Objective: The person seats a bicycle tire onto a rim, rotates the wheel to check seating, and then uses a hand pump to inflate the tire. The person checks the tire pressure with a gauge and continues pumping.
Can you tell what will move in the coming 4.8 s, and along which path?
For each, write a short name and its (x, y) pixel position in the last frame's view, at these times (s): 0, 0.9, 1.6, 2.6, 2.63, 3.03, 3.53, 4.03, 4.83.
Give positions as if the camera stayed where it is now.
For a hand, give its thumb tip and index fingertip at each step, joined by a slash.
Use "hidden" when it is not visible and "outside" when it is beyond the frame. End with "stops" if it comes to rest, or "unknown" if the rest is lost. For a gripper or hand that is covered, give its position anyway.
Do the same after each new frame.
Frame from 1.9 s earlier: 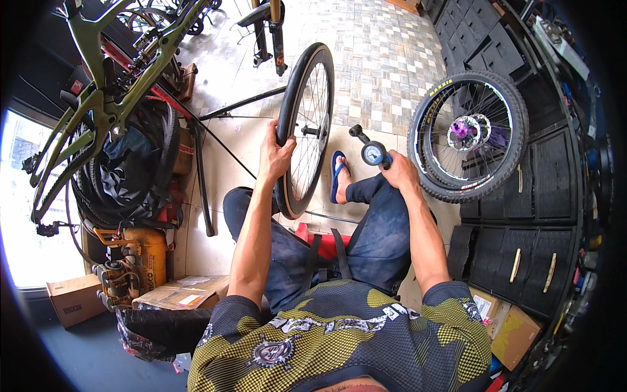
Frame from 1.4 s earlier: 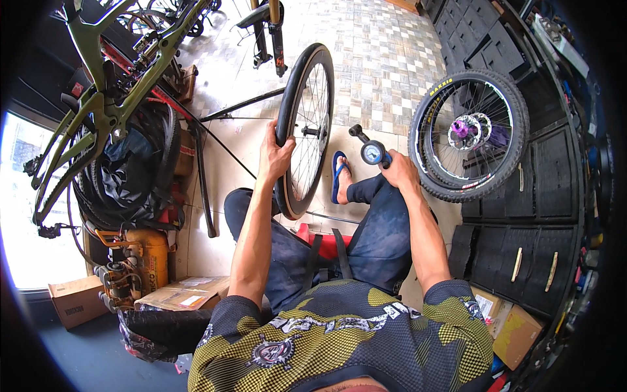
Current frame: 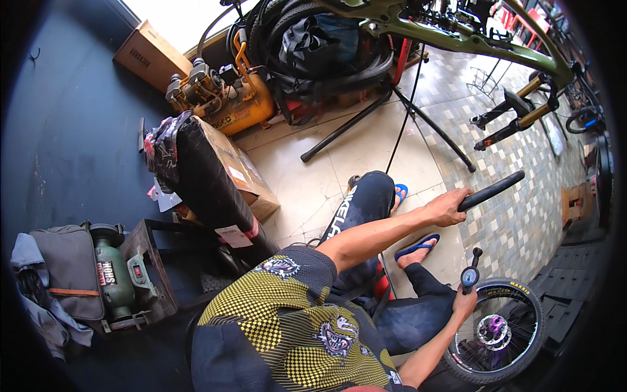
black road bicycle wheel with tan sidewall: (480, 196) (483, 205) (486, 209) (484, 207) (484, 206) (484, 203) (484, 204) (483, 203) (465, 220)
tire inflator with pressure gauge: (469, 277) (470, 277) (470, 277) (470, 281) (470, 280) (470, 278) (470, 277) (459, 276) (450, 238)
left hand: (463, 215)/(471, 194) (464, 223)/(475, 204) (466, 226)/(478, 206) (465, 224)/(475, 203) (465, 224)/(475, 203) (465, 221)/(476, 200) (464, 221)/(475, 201) (461, 222)/(472, 201) (449, 218)/(458, 200)
right hand: (462, 284)/(469, 284) (462, 285)/(469, 286) (462, 285)/(468, 286) (462, 287)/(468, 288) (462, 287)/(469, 287) (461, 285)/(469, 285) (462, 284)/(469, 284) (455, 290)/(464, 288) (439, 252)/(440, 254)

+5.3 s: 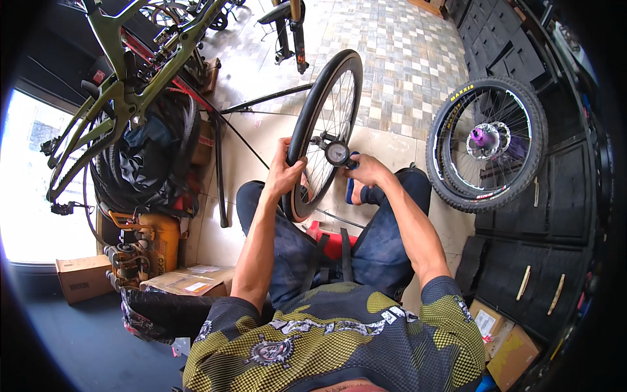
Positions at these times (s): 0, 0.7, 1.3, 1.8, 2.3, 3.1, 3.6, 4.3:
left hand: (305, 157)/(298, 142) (297, 135)/(315, 130) (301, 140)/(314, 135) stops
right hand: (341, 173)/(350, 171) (342, 174)/(347, 168) (351, 174)/(355, 159) (353, 170)/(357, 165) stops

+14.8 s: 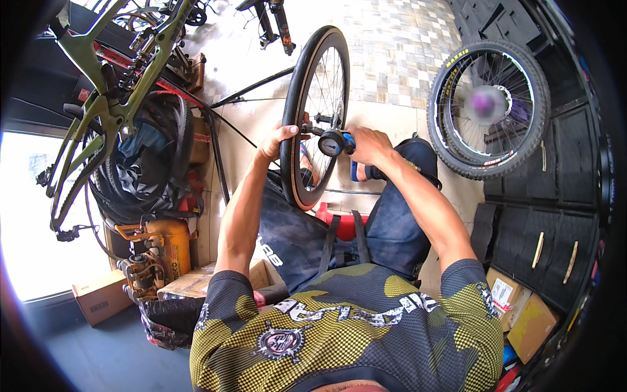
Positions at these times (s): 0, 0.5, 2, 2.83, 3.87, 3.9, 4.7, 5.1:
right hand: (352, 152)/(352, 134) (357, 151)/(354, 135) (359, 151)/(356, 147) stops

